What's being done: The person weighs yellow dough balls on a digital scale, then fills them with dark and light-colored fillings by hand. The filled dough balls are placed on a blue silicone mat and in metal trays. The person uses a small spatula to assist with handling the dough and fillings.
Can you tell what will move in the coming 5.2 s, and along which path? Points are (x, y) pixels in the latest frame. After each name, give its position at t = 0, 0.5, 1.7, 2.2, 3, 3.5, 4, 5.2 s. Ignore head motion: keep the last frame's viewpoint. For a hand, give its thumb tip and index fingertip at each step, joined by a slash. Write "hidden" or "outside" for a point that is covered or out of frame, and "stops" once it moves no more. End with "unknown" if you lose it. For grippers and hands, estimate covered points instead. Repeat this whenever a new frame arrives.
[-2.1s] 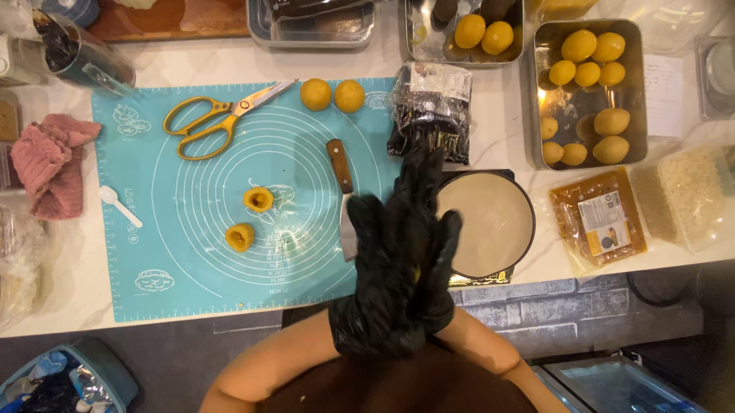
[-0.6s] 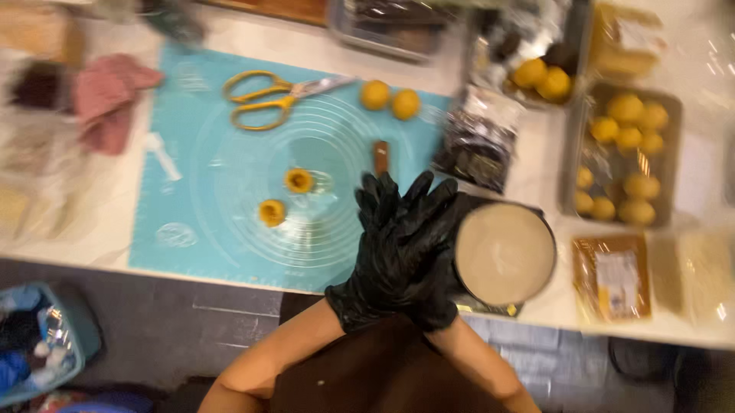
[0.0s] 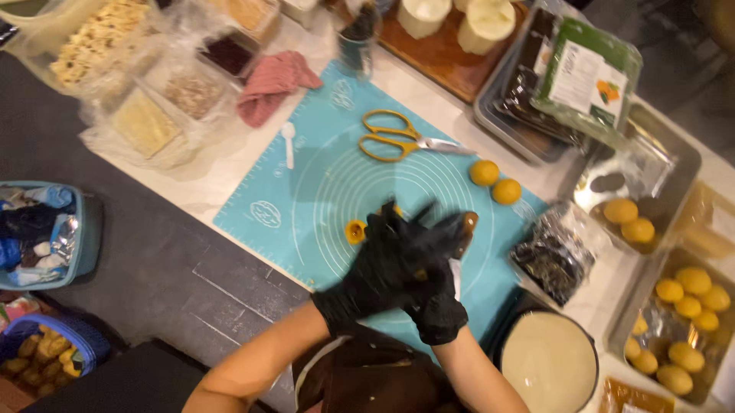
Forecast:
small yellow dough ball: (420, 275) (419, 254) (444, 238) (494, 271) (507, 278) (506, 301) (518, 304) (521, 331)
left hand: (437, 279)/(458, 238) (233, 54)/(228, 52) (451, 230)/(451, 214) (485, 272)/(506, 255) (493, 294)/(519, 274) (537, 314)/(566, 287) (541, 317)/(576, 276) (569, 324)/(577, 249)
right hand: (423, 231)/(401, 214) (424, 230)/(410, 223) (465, 213)/(446, 209) (510, 245)/(496, 233) (524, 253)/(498, 231) (526, 280)/(508, 253) (539, 290)/(518, 254) (544, 284)/(507, 234)

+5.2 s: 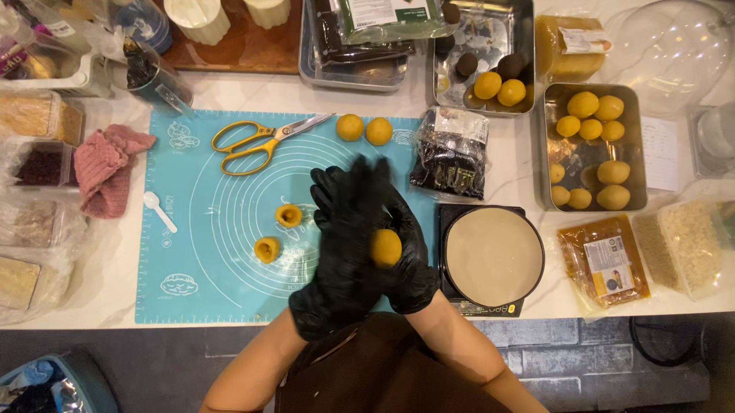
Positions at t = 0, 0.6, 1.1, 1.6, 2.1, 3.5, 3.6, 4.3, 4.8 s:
small yellow dough ball: (386, 247) (385, 246) hidden hidden hidden (395, 238) (396, 244) (320, 154) (319, 146)
left hand: (393, 219)/(375, 154) (378, 239)/(357, 170) (418, 235)/(430, 189) (421, 235)/(422, 169) (433, 242)/(436, 182) (399, 262)/(408, 214) (397, 261)/(412, 214) (333, 163)/(325, 131) (306, 164)/(284, 121)
right hand: (392, 196)/(344, 174) (391, 196)/(364, 185) (438, 217)/(383, 176) (413, 212)/(376, 171) (390, 204)/(358, 174) (380, 222)/(352, 188) (385, 196)/(343, 187) (377, 151)/(399, 115) (365, 152)/(374, 124)

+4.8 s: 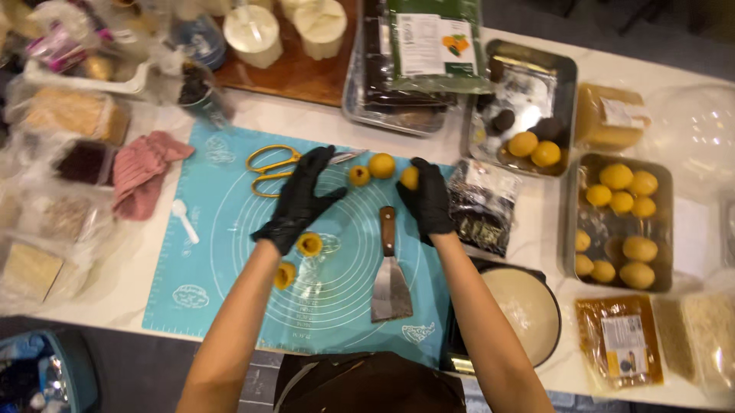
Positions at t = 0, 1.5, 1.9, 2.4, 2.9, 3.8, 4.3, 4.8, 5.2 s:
yellow dough ball: (410, 178) (332, 227) (356, 236) (340, 243) (305, 252) (282, 243) (289, 250) (278, 258) (294, 252)
left hand: (343, 192)/(330, 149) (215, 184)/(215, 171) (364, 243)/(371, 221) (352, 239)/(360, 222) (50, 152)/(45, 141) (100, 157)/(89, 157) (91, 160)/(85, 158) (74, 152)/(71, 135) (318, 222)/(324, 205)
right hand: (399, 185)/(414, 161) (348, 232)/(360, 198) (353, 250)/(364, 202) (364, 240)/(363, 200) (368, 237)/(360, 201) (349, 246)/(355, 192) (349, 244)/(353, 194) (336, 241)/(336, 192) (325, 237)/(334, 184)

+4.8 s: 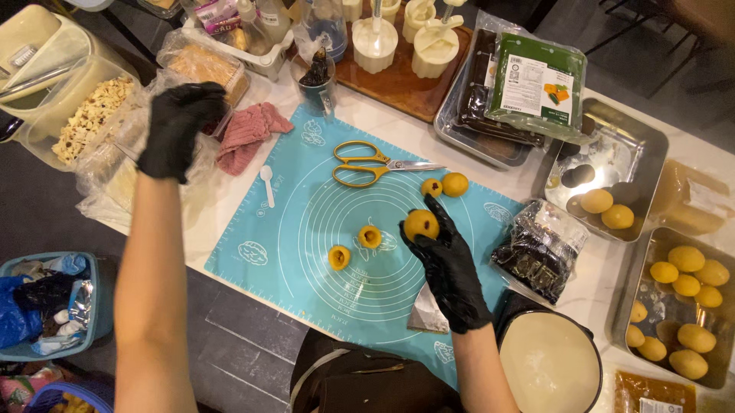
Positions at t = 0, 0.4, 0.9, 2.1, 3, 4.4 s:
yellow dough ball: (420, 226) (420, 215) (422, 226) (427, 227) (437, 238) hidden
left hand: (218, 105)/(219, 91) (406, 219)/(417, 206) (421, 227)/(430, 205) (426, 237)/(429, 195) (432, 262)/(449, 235) (505, 295)/(529, 249)
right hand: (418, 241)/(427, 198) (409, 235)/(428, 189) (434, 227)/(435, 200) (442, 235)/(441, 200) (462, 242)/(445, 209) (508, 273)/(476, 237)

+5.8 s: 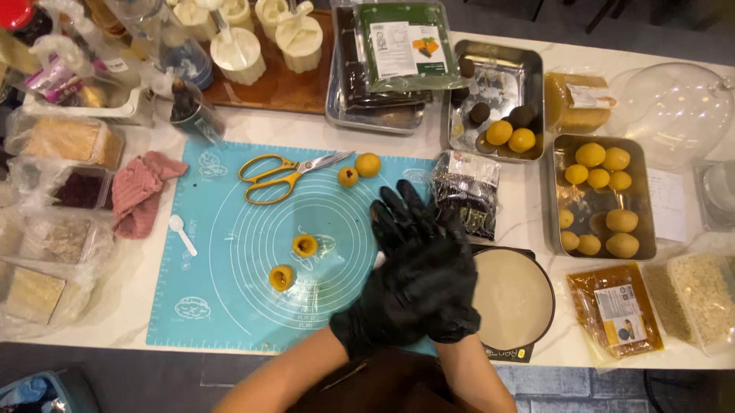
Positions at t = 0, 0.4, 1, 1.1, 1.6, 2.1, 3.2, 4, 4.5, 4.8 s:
yellow dough ball: (367, 165) (367, 165) (367, 165) (367, 165) (367, 165) (374, 149) (351, 236) (324, 226) (351, 221) (364, 224)
left hand: (447, 299)/(465, 265) (429, 266)/(445, 243) (421, 165)/(414, 167) (425, 166)/(423, 156) (380, 143)/(379, 117) (388, 168)/(383, 125) (82, 187)/(74, 187) (222, 190)/(224, 187) (342, 237)/(343, 211) (346, 248)/(349, 222)
right hand: (461, 219)/(405, 182) (432, 214)/(384, 189) (493, 208)/(471, 182) (498, 214)/(478, 186) (511, 219)/(488, 191) (457, 204)/(434, 184) (345, 205)/(326, 209) (318, 203)/(302, 203) (357, 191)/(333, 189) (374, 192)/(352, 188)

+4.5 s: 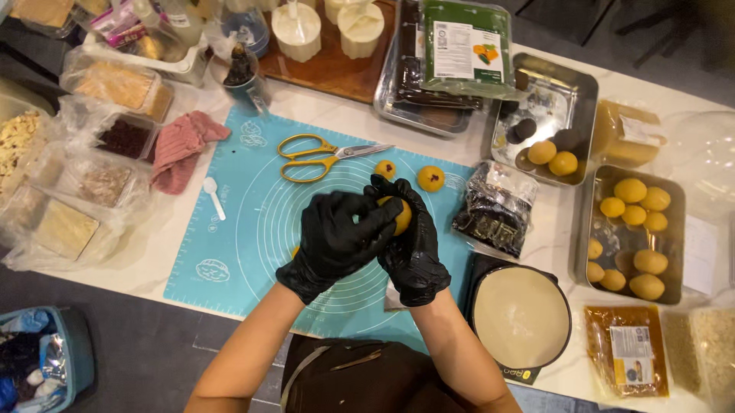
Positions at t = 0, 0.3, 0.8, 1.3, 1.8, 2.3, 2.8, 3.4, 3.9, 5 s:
yellow dough ball: (395, 215) (409, 221) (414, 230) (417, 233) (413, 231) (392, 226) (388, 235) (382, 236) (377, 233) (382, 236)
left hand: (389, 228)/(399, 202) (395, 239)/(407, 212) (402, 257)/(416, 228) (401, 260)/(419, 230) (406, 266)/(422, 232) (234, 174)/(224, 143) (153, 138)/(140, 140) (137, 147)/(127, 144) (124, 134)/(119, 129) (129, 149)/(123, 146)
right hand: (407, 186)/(383, 181) (424, 190)/(402, 183) (430, 200)/(406, 192) (429, 201)/(400, 194) (426, 202)/(397, 191) (403, 193)/(381, 189) (390, 203)/(374, 203) (384, 203)/(364, 205) (381, 203)/(364, 205) (386, 206)/(368, 207)

